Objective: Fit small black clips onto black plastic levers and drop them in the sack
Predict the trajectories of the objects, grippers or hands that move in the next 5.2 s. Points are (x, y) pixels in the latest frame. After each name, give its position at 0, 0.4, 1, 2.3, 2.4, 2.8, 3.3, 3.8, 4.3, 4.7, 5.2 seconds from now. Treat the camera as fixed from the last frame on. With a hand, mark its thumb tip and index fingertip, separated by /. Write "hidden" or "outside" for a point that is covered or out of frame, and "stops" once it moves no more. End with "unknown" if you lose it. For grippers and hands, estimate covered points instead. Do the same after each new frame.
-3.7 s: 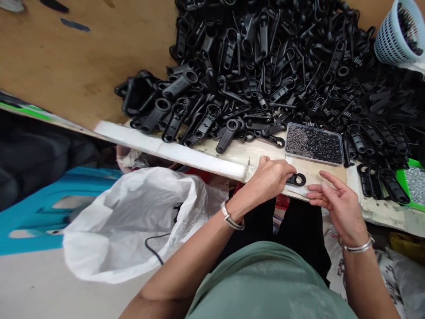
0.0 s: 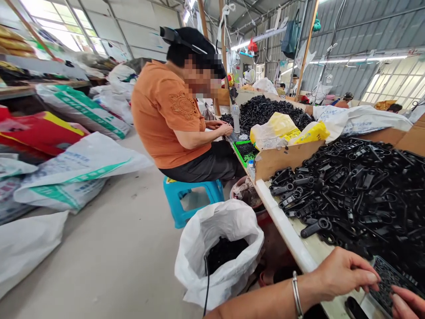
black plastic lever: (356, 309) (356, 309) (356, 309) (356, 309) (356, 309) outside outside outside outside outside outside
left hand: (378, 281)/(384, 281) (383, 283)/(385, 292) outside outside outside outside outside outside outside outside outside

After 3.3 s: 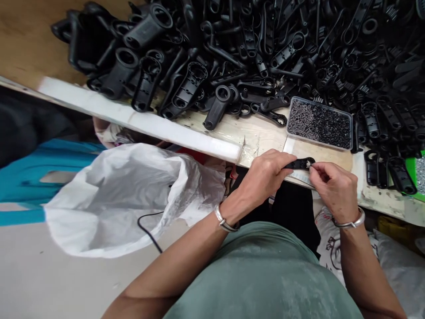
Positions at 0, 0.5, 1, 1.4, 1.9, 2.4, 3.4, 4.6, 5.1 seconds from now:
black plastic lever: (299, 164) (297, 163) (296, 164) (295, 164) (302, 159) (313, 163) (307, 163) (372, 166) (375, 163)
left hand: (289, 169)/(299, 163) (290, 168)/(299, 163) (290, 167)/(299, 165) (289, 165)/(297, 164) (296, 166)/(298, 162) (305, 175)/(310, 172) (294, 175)/(312, 169) (234, 130)/(237, 125) (268, 112)/(264, 123)
right hand: (314, 167)/(310, 170) (308, 168)/(307, 173) (310, 167)/(307, 172) (311, 166)/(308, 170) (317, 165)/(324, 152) (314, 165)/(318, 158) (321, 162)/(316, 159) (375, 163)/(376, 154) (365, 164)/(373, 150)

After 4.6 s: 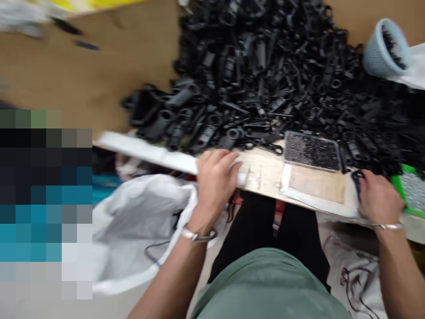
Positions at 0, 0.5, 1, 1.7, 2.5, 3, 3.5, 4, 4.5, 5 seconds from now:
black plastic lever: (269, 147) (270, 148) (270, 149) (301, 173) (304, 181) (304, 180) (289, 179) stops
left hand: (238, 161)/(240, 157) (264, 144)/(262, 153) (264, 144)/(261, 151) (289, 178)/(292, 180) (296, 189)/(295, 191) (298, 191)/(299, 189) (280, 183)/(281, 188) (288, 148)/(287, 157) (286, 139)/(287, 147) (290, 143)/(293, 149)
right hand: (360, 179)/(361, 171) (349, 181)/(353, 169) (348, 188)/(350, 178) (319, 184)/(319, 170) (313, 182)/(311, 172) (311, 179)/(310, 174) (328, 178)/(326, 174) (316, 157)/(314, 156) (323, 153)/(320, 156) (318, 159)/(317, 158)

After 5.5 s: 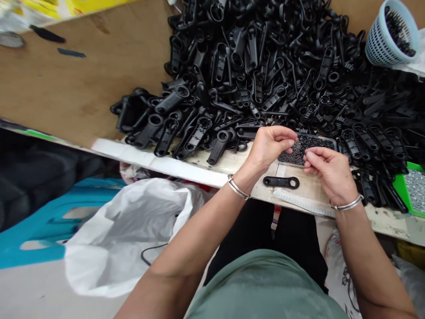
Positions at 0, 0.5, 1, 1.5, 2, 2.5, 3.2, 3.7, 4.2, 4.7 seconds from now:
small black clip: (305, 153) (295, 146) (297, 147) (299, 149) (298, 154) (304, 170) (304, 172) (304, 172) (301, 176) (307, 184)
left hand: (295, 144)/(297, 138) (292, 147)/(295, 143) (290, 148)/(298, 145) (292, 150)/(303, 138) (292, 155)/(301, 149) (296, 171)/(303, 159) (297, 177)/(306, 163) (298, 178)/(307, 167) (296, 179)/(306, 172) (279, 186)/(287, 174)
right hand: (303, 154)/(305, 151) (293, 146)/(296, 148) (295, 148)/(296, 150) (299, 151)/(300, 150) (298, 159)/(299, 157) (308, 173)/(307, 169) (307, 178)/(312, 173) (306, 180)/(308, 176) (303, 183)/(300, 181) (307, 185)/(307, 186)

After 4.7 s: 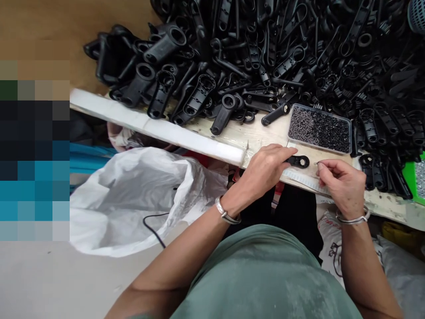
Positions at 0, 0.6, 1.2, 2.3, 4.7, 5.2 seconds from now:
black plastic lever: (296, 160) (302, 171) (302, 171) (306, 170) hidden hidden
black plastic lever: (275, 114) (275, 114) (275, 114) (275, 114) (281, 109) (261, 136)
small black clip: (317, 164) (311, 171) hidden hidden hidden hidden
left hand: (287, 164)/(298, 152) (297, 174)/(305, 165) (298, 175)/(305, 167) (301, 174)/(306, 167) (267, 122)/(270, 126) (252, 136)/(254, 130)
right hand: (318, 165)/(316, 166) (313, 174)/(310, 177) (313, 172)/(311, 182) (317, 174)/(323, 159) unknown

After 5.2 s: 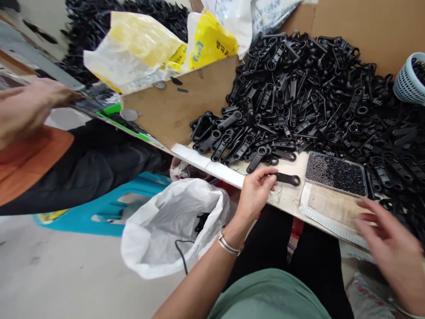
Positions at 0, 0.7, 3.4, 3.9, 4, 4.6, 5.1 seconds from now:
black plastic lever: (284, 178) (336, 206) (343, 203) (338, 210) (337, 211) (343, 214) (341, 214)
left hand: (277, 177)/(279, 172) (281, 165)/(281, 149) (284, 153)/(297, 151) (328, 212)/(333, 209) (328, 214)/(332, 209) (338, 218)/(339, 215) (336, 217)/(336, 214)

